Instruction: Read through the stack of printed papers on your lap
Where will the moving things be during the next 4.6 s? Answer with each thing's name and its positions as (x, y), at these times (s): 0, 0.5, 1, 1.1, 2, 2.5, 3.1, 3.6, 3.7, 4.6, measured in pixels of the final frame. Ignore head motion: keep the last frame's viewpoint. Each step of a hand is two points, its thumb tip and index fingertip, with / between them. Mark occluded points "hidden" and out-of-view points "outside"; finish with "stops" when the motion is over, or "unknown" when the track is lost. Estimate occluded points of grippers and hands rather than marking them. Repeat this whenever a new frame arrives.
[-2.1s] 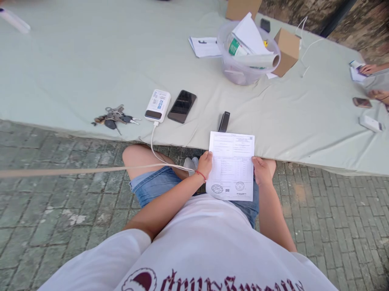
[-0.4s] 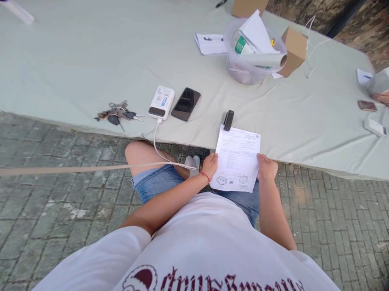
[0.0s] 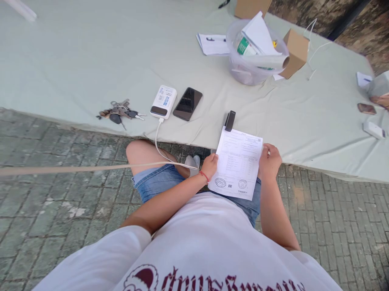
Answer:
left hand: (217, 155)/(217, 162) (217, 154)/(217, 161) (218, 154)/(217, 162) (218, 154)/(217, 161) (218, 158)/(214, 165) (218, 173)/(218, 172) (214, 167)/(217, 169) (216, 170)/(215, 168) (214, 167)/(215, 167) (217, 170)/(216, 166)
right hand: (265, 148)/(262, 145) (235, 139)/(226, 124) (233, 141)/(226, 125) (234, 139)/(226, 124) (247, 169)/(248, 167) (253, 169)/(251, 165) (257, 169)/(256, 165) (252, 171)/(252, 165) stops

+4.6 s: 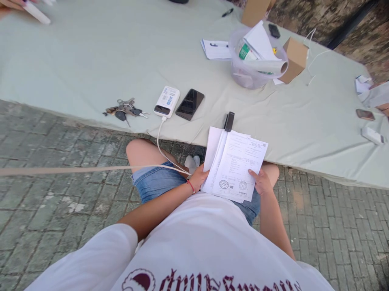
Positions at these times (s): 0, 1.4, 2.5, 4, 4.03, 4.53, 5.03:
stack of printed white papers: (236, 165) (235, 164) (235, 165) (233, 164) (233, 164) (235, 168) (253, 159)
left hand: (216, 169)/(215, 165) (212, 166)/(214, 166) (214, 166)/(214, 164) (218, 170)/(217, 167) (218, 170)/(217, 167) (223, 180)/(224, 174) (235, 162)/(233, 149)
right hand: (250, 170)/(250, 163) (251, 170)/(250, 166) (252, 169)/(251, 166) (253, 164)/(253, 165) (252, 164)/(253, 165) (247, 169)/(245, 163) (262, 165)/(264, 156)

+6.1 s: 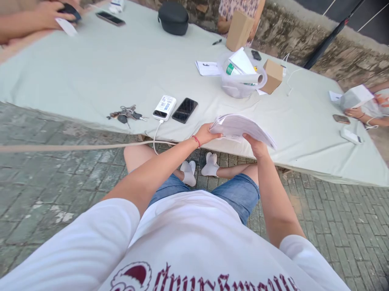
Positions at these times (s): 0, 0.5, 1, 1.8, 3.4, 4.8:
stack of printed white papers: (242, 129) (246, 117) (232, 157) (230, 162) (230, 160) (228, 162)
left hand: (226, 134)/(222, 127) (223, 128)/(223, 131) (211, 136)/(216, 138) (209, 128)/(206, 137) (211, 136)/(212, 145) (211, 135)/(207, 139)
right hand: (245, 134)/(248, 128) (246, 137)/(246, 131) (250, 160)/(247, 161) (248, 164)/(246, 160) (250, 164)/(246, 164) (247, 164)/(244, 166)

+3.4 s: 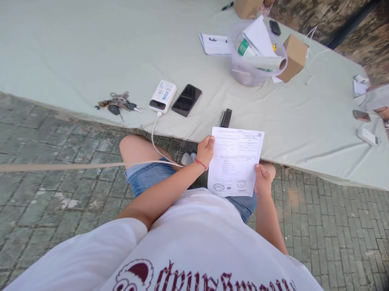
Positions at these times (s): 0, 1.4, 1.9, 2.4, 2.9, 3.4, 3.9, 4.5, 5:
left hand: (216, 135)/(216, 144) (216, 133)/(211, 137) (215, 139)/(213, 143) (216, 141)/(212, 145) (215, 151)/(211, 159) (217, 150)/(213, 156) (216, 150)/(215, 157) (216, 151)/(217, 157) (214, 152)/(214, 159)
right hand: (256, 165)/(251, 164) (252, 165)/(249, 166) (250, 164)/(249, 165) (252, 161)/(249, 164) (252, 162)/(249, 164) (252, 161)/(249, 163) (253, 162)/(250, 164) (254, 162)/(251, 164) (266, 155)/(265, 153)

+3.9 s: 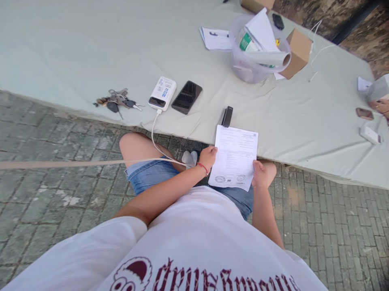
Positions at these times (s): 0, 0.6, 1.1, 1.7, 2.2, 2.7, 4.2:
right hand: (254, 161)/(251, 162) (255, 160)/(252, 162) (267, 154)/(266, 151) (233, 134)/(224, 121) (232, 138)/(224, 122) (231, 138)/(224, 123) (234, 131)/(226, 122)

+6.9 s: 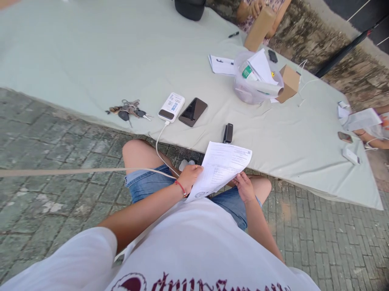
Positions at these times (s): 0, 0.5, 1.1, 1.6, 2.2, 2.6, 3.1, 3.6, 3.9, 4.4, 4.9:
stack of printed white papers: (220, 167) (213, 166) (226, 159) (224, 162) (227, 163) (225, 163) (227, 165) (225, 165) (225, 164) (228, 151) (244, 122)
left hand: (206, 169)/(205, 173) (201, 163)/(198, 168) (209, 161)/(209, 161) (205, 168)/(202, 168) (204, 162)/(206, 163) (208, 167)/(205, 162) (206, 162)/(208, 164) (211, 166)/(210, 165) (210, 165)/(210, 163) (211, 163)/(211, 156) (219, 132)/(213, 116)
right hand: (238, 174)/(235, 171) (232, 177)/(230, 172) (239, 167)/(240, 162) (239, 171)/(240, 166) (241, 171)/(241, 168) (240, 170)/(243, 164) (244, 170)/(243, 166) (240, 170)/(241, 162) (236, 170)/(236, 164) (238, 165)/(239, 158) (249, 142)/(256, 131)

